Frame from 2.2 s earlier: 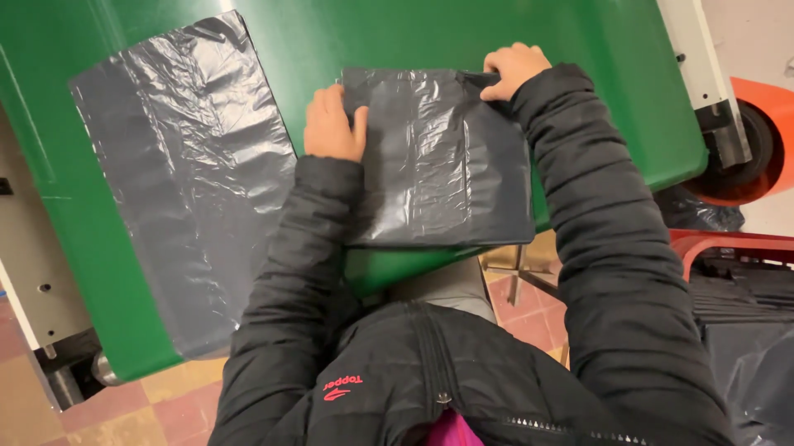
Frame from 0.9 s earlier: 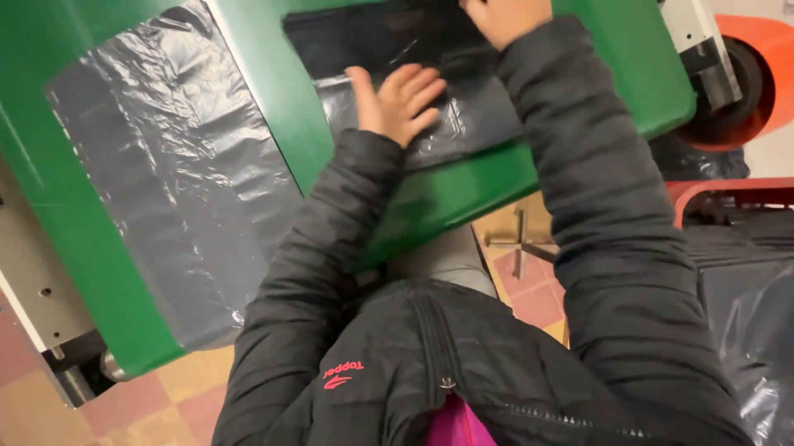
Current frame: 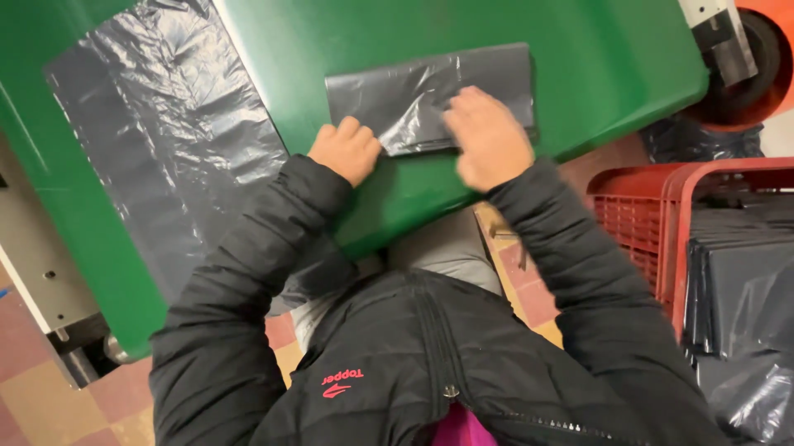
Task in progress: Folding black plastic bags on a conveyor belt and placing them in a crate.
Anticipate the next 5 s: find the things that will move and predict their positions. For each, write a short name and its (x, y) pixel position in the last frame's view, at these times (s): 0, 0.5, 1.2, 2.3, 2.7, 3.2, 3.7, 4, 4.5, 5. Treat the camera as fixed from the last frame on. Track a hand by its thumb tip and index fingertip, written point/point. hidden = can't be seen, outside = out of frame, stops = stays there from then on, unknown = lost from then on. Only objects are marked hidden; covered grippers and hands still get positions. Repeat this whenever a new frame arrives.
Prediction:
black plastic bag: (428, 99) (469, 92) (400, 155) stops
black plastic bag: (171, 149) (171, 149) (204, 188) (253, 137) (249, 138) (235, 130) (266, 160) (257, 206) (254, 243) (298, 211)
left hand: (374, 158)/(367, 150) (428, 75)/(421, 85) (285, 304)/(248, 268) (145, 168)/(159, 173) (127, 177)/(127, 180) (173, 230)/(136, 216) (237, 182)/(247, 163) (110, 231)/(179, 198) (199, 331)/(183, 319) (203, 232)/(246, 247)
right hand: (463, 151)/(446, 125) (498, 117)/(487, 109) (325, 251)/(295, 236) (238, 64)/(233, 49) (254, 47)/(264, 45) (311, 175)/(320, 123) (267, 98)/(264, 79) (275, 218)/(252, 219) (282, 275)/(267, 271) (309, 257)/(300, 247)

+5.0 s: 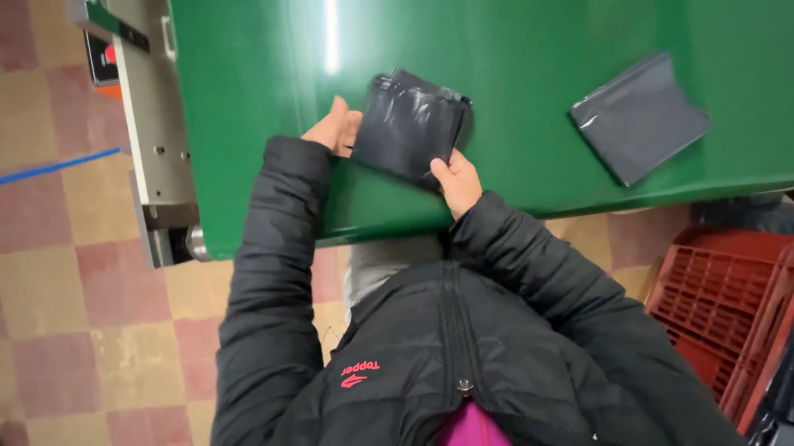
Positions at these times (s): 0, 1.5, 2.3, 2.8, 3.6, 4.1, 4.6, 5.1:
black plastic bag: (639, 119) outside hidden hidden hidden hidden hidden hidden
black plastic bag: (411, 129) outside hidden hidden hidden hidden hidden hidden
black plastic bag: hidden hidden hidden (735, 52) (707, 14) (636, 18) (632, 14) (667, 34)
left hand: (350, 102)/(375, 135) outside (685, 190)/(663, 186) (617, 176)/(650, 135) outside outside outside (510, 2)/(559, 21)
right hand: (427, 166)/(420, 155) outside outside (764, 116)/outside outside outside outside (718, 53)/(726, 43)

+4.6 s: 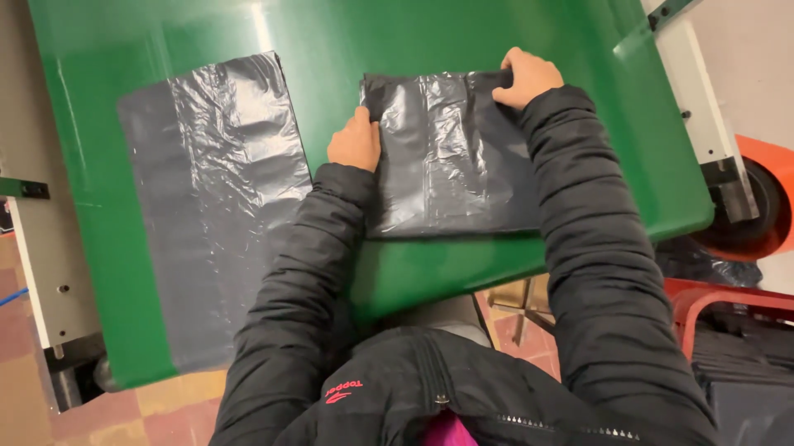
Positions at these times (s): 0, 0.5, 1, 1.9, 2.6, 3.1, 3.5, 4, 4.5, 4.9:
black plastic bag: (450, 154) (460, 200) (481, 253) (464, 243) (349, 341) stops
black plastic bag: (217, 204) (217, 204) (217, 204) (217, 204) (245, 234) (267, 257) (279, 253) (257, 226) (270, 232) (257, 242)
left hand: (380, 123)/(367, 118) (346, 144)/(402, 150) (399, 253)/(398, 249) (451, 208)/(434, 201) (178, 380)/(179, 388) (228, 359)/(231, 355) (219, 362)/(223, 352) (114, 268)/(165, 263) (173, 269)/(159, 268) (242, 298)/(220, 269)
right hand: (496, 90)/(508, 69) (523, 191)/(524, 187) (481, 262)/(476, 243) (474, 236)/(487, 231) (356, 343)/(328, 310) (329, 358)/(289, 344) (329, 341)/(310, 333) (282, 196)/(287, 185) (302, 186)/(313, 171) (288, 195)/(291, 172)

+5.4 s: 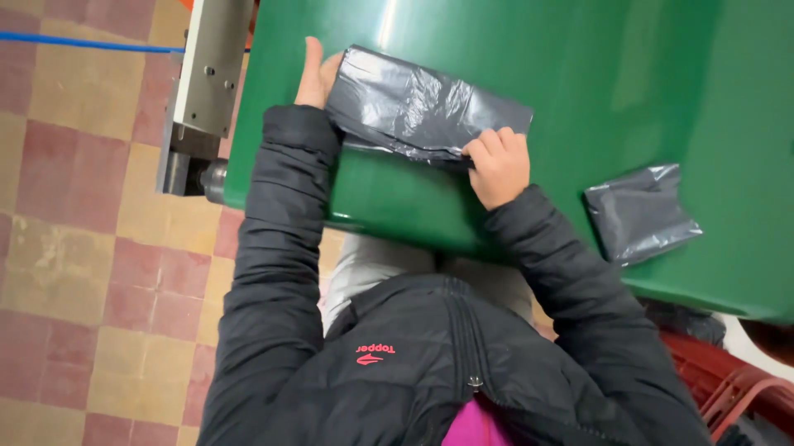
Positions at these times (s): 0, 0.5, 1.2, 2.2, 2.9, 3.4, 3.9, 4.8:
black plastic bag: (640, 216) (640, 216) (640, 216) (786, 187) outside outside hidden hidden
black plastic bag: (428, 109) (489, 170) (510, 133) (704, 160) (744, 238) outside hidden hidden
left hand: (315, 47)/(356, 47) (431, 201)/(433, 196) (438, 145)/(459, 142) (708, 126)/(691, 107) (786, 264)/outside outside (678, 319)/(720, 304) (654, 257)/(690, 251)
right hand: (474, 157)/(469, 152) (445, 223)/(441, 189) (492, 200)/(493, 193) (737, 183)/outside outside outside outside (773, 297)/outside

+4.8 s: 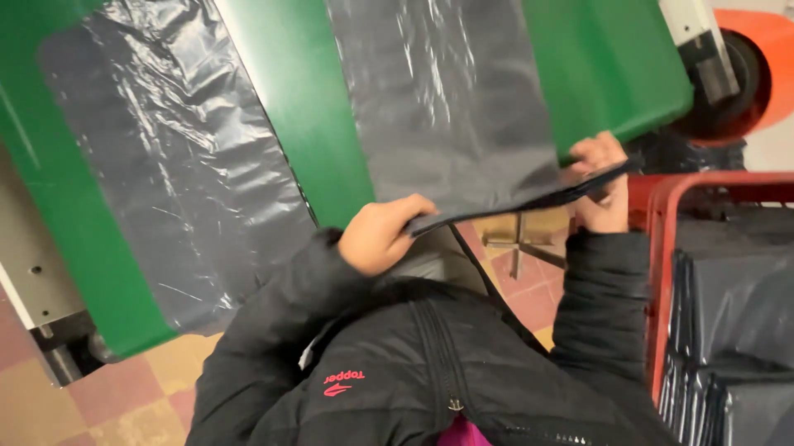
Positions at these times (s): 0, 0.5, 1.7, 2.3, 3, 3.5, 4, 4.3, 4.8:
black plastic bag: (449, 99) (411, 47) (406, 79) (402, 100) (425, 111) (430, 134) stops
black plastic bag: (176, 161) (176, 161) (176, 161) (176, 161) (176, 161) (199, 156) (226, 183) (248, 196) (230, 155)
left hand: (411, 227)/(430, 207) (322, 28)/(314, 32) (285, 51)/(341, 46) (362, 165)/(362, 159) (384, 97)/(369, 97) (283, 258)/(248, 227) (236, 305)/(222, 286) (234, 325)/(219, 300) (83, 151)/(76, 142)
right hand: (586, 177)/(605, 143) outside (476, 72)/(467, 61) (388, 163)/(375, 132) (452, 133)/(441, 121) (323, 244)/(295, 221) (282, 273)/(255, 271) (310, 276)/(283, 269) (230, 112)/(224, 94)

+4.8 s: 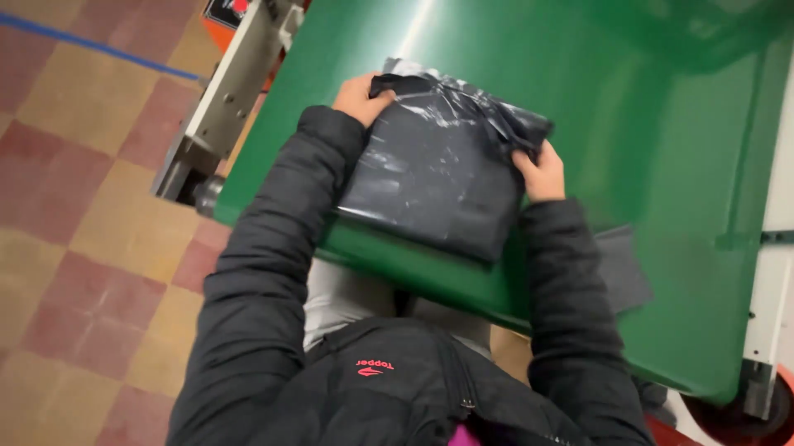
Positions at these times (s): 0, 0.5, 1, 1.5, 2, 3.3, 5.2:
black plastic bag: (623, 269) (623, 269) (623, 269) (623, 269) (623, 269) (666, 268) outside
black plastic bag: (440, 164) (429, 166) (438, 150) (433, 199) (432, 212) (674, 265) outside
left hand: (392, 95)/(389, 82) (398, 83)/(390, 73) (397, 107)/(422, 120) (363, 173)/(358, 148) (380, 252)/(390, 234) (688, 254)/(674, 240) outside
right hand: (514, 156)/(519, 139) (486, 117)/(506, 95) (493, 128)/(500, 115) (482, 245)/(485, 242) (478, 271)/(476, 256) (714, 296)/(760, 301) outside

